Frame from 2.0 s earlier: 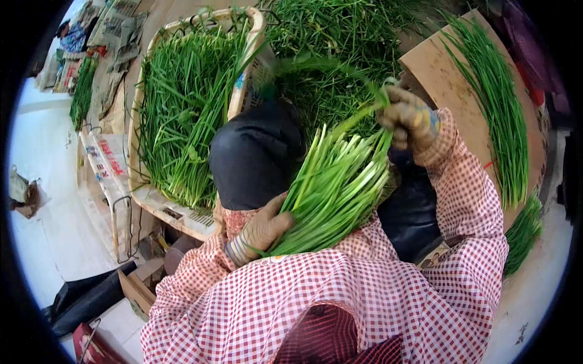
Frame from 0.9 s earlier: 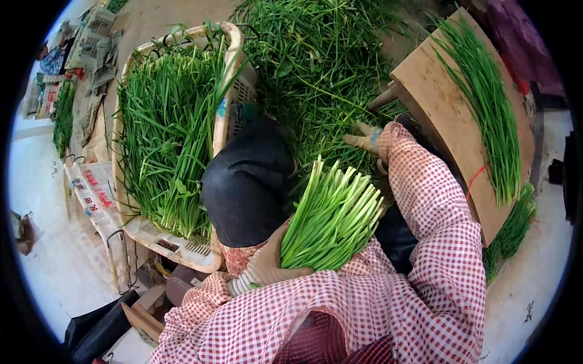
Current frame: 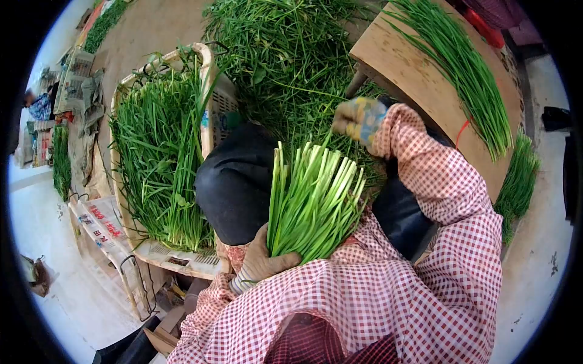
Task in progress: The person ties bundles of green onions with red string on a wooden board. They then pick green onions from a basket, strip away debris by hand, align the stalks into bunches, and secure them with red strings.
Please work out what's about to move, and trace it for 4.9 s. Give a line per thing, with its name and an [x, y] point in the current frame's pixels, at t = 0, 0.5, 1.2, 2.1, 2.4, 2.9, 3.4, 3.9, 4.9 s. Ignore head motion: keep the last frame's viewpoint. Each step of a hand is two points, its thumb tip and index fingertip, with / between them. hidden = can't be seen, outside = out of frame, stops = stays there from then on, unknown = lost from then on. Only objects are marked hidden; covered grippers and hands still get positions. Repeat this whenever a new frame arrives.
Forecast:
large bunch of green onions: [312, 205] [288, 208] [303, 199] [325, 227] [348, 216] [316, 196] [327, 229] [327, 233] [234, 134]
left hand: [299, 256]/[281, 219] [285, 257]/[258, 226] [293, 249]/[277, 219] [295, 276]/[272, 214] [362, 275]/[341, 198] [328, 226]/[285, 163] [339, 250]/[312, 192] [325, 213]/[307, 178] [262, 161]/[329, 133]
right hand: [338, 124]/[339, 120] [338, 213]/[342, 175] [323, 143]/[323, 145] [357, 137]/[297, 135] [339, 125]/[312, 133] [397, 150]/[329, 127] [348, 190]/[349, 128] [345, 177]/[344, 156] [314, 217]/[326, 180]

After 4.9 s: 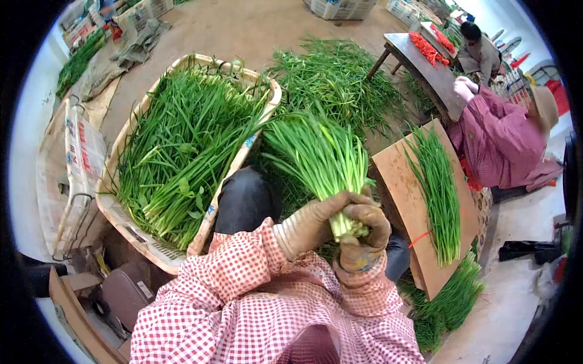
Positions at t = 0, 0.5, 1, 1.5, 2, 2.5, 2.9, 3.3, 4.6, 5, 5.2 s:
large bunch of green onions: [326, 166] [350, 142] [399, 145] [407, 183] [384, 149] [345, 123] [340, 133] [334, 128] [332, 137] [309, 101] [311, 96]
left hand: [334, 187]/[366, 192] [360, 217]/[362, 200] [385, 218]/[391, 205] [381, 237]/[382, 230] [362, 239]/[373, 222] [345, 218]/[346, 199] [342, 227]/[342, 201] [338, 225]/[341, 200] [332, 213]/[335, 193] [316, 189]/[308, 168] [301, 168]/[302, 156]
right hand: [352, 226]/[365, 210] [358, 215]/[366, 202] [405, 220]/[411, 205] [381, 212]/[379, 200] [373, 208]/[356, 191] [384, 198]/[383, 188] [353, 188]/[360, 180] [348, 194]/[348, 183] [350, 178]/[351, 168] [351, 187]/[352, 180] [320, 188]/[325, 172]

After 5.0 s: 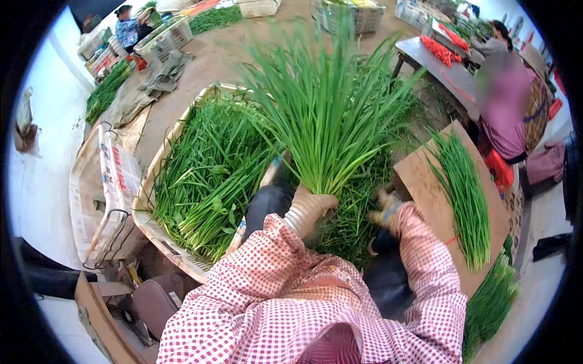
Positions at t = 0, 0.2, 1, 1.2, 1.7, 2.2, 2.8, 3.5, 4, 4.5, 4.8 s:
large bunch of green onions: [323, 118] [325, 113] [287, 221] [299, 220] [297, 223] [298, 208] [354, 53] [350, 149] [346, 163] [360, 168] [351, 194]
left hand: [336, 200]/[329, 181] [321, 181]/[324, 170] [232, 228]/[247, 211] [235, 227]/[252, 213] [241, 229]/[258, 217] [237, 193]/[262, 181] [314, 77]/[310, 71] [379, 175]/[382, 173] [398, 231]/[399, 219] [396, 202]/[412, 206] [343, 196]/[371, 195]
right hand: [375, 198]/[376, 191] [337, 196]/[341, 182] [418, 212]/[414, 209] [402, 200]/[397, 196] [297, 179]/[295, 173] [373, 174]/[374, 172] [383, 240]/[379, 234] [382, 176]/[381, 180] [363, 193]/[371, 182] [396, 178]/[384, 185] [374, 219]/[365, 219]

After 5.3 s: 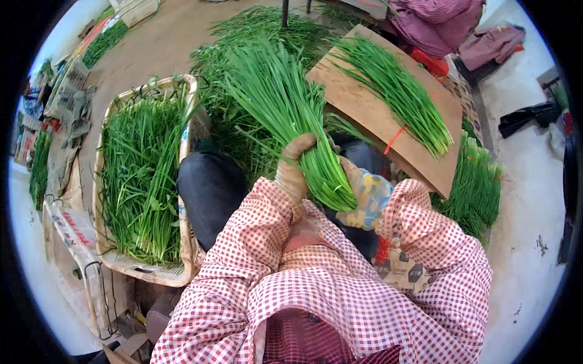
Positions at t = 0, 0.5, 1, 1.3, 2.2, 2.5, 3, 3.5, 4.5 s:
large bunch of green onions: [291, 123] [245, 116] [208, 125] [206, 136] [237, 146] [216, 146] [196, 139] [217, 140] [215, 145]
loose green onion leaf: [266, 148] [243, 161] [221, 208] [246, 154] hidden hidden hidden hidden hidden
left hand: [308, 137]/[322, 134] [265, 124]/[275, 114] [205, 121]/[217, 111] [194, 128]/[203, 116] [212, 145]/[237, 119] [185, 142]/[197, 120] [168, 149]/[173, 121] [189, 142]/[204, 116] [192, 144]/[205, 130]
right hand: [329, 216]/[328, 160] [301, 197]/[292, 149] [273, 202]/[256, 177] [270, 168]/[261, 158] [276, 150]/[273, 156] [298, 127]/[286, 128] [330, 167]/[331, 145] [303, 144]/[288, 123] [280, 165]/[283, 164]

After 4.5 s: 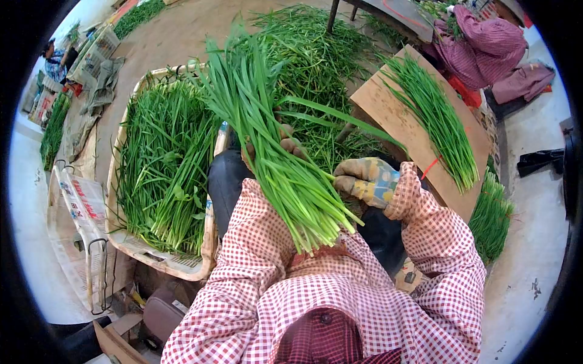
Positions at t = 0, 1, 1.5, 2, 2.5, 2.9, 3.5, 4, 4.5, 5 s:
large bunch of green onions: [271, 150] [266, 120] [277, 105] [302, 85] [348, 118] [338, 126] [336, 111] [316, 139] [305, 135] [334, 153]
left hand: [244, 144]/[262, 133] [287, 125]/[293, 113] [300, 121]/[310, 104] [312, 124]/[320, 117] [366, 216]/[365, 207] [344, 168]/[329, 150] [353, 216]/[355, 208] [340, 189]/[339, 176] [339, 188]/[330, 168] [321, 156]/[347, 146]
right hand: [337, 184]/[335, 181] [327, 204]/[350, 139] [329, 192]/[346, 134] [359, 138]/[358, 116] [394, 185]/[387, 168] [380, 193]/[377, 171] [380, 175]/[367, 156] [351, 198]/[346, 170] [339, 200]/[339, 162] [380, 202]/[381, 161]

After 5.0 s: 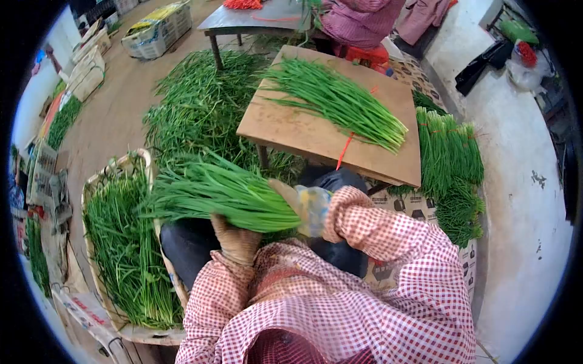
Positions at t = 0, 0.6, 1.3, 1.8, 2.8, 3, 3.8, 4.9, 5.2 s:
large bunch of green onions: [228, 196] [331, 88] [336, 96] [358, 102] [337, 102] [333, 101] [333, 104] [334, 108] [330, 108]
left hand: [214, 205]/[240, 182] [252, 58]/[263, 55] [366, 139]/[386, 107] [366, 138]/[385, 102] [359, 141]/[372, 108] [365, 141]/[373, 109] [369, 116]/[362, 100] [358, 138]/[364, 105] [357, 139]/[363, 105]
right hand: [296, 215]/[277, 178] [384, 120]/[378, 102] [385, 138]/[385, 117] [415, 148]/[413, 143] [375, 128]/[374, 103] [373, 139]/[375, 105] [373, 139]/[375, 106] [377, 100]/[377, 95] [369, 99]/[370, 98]

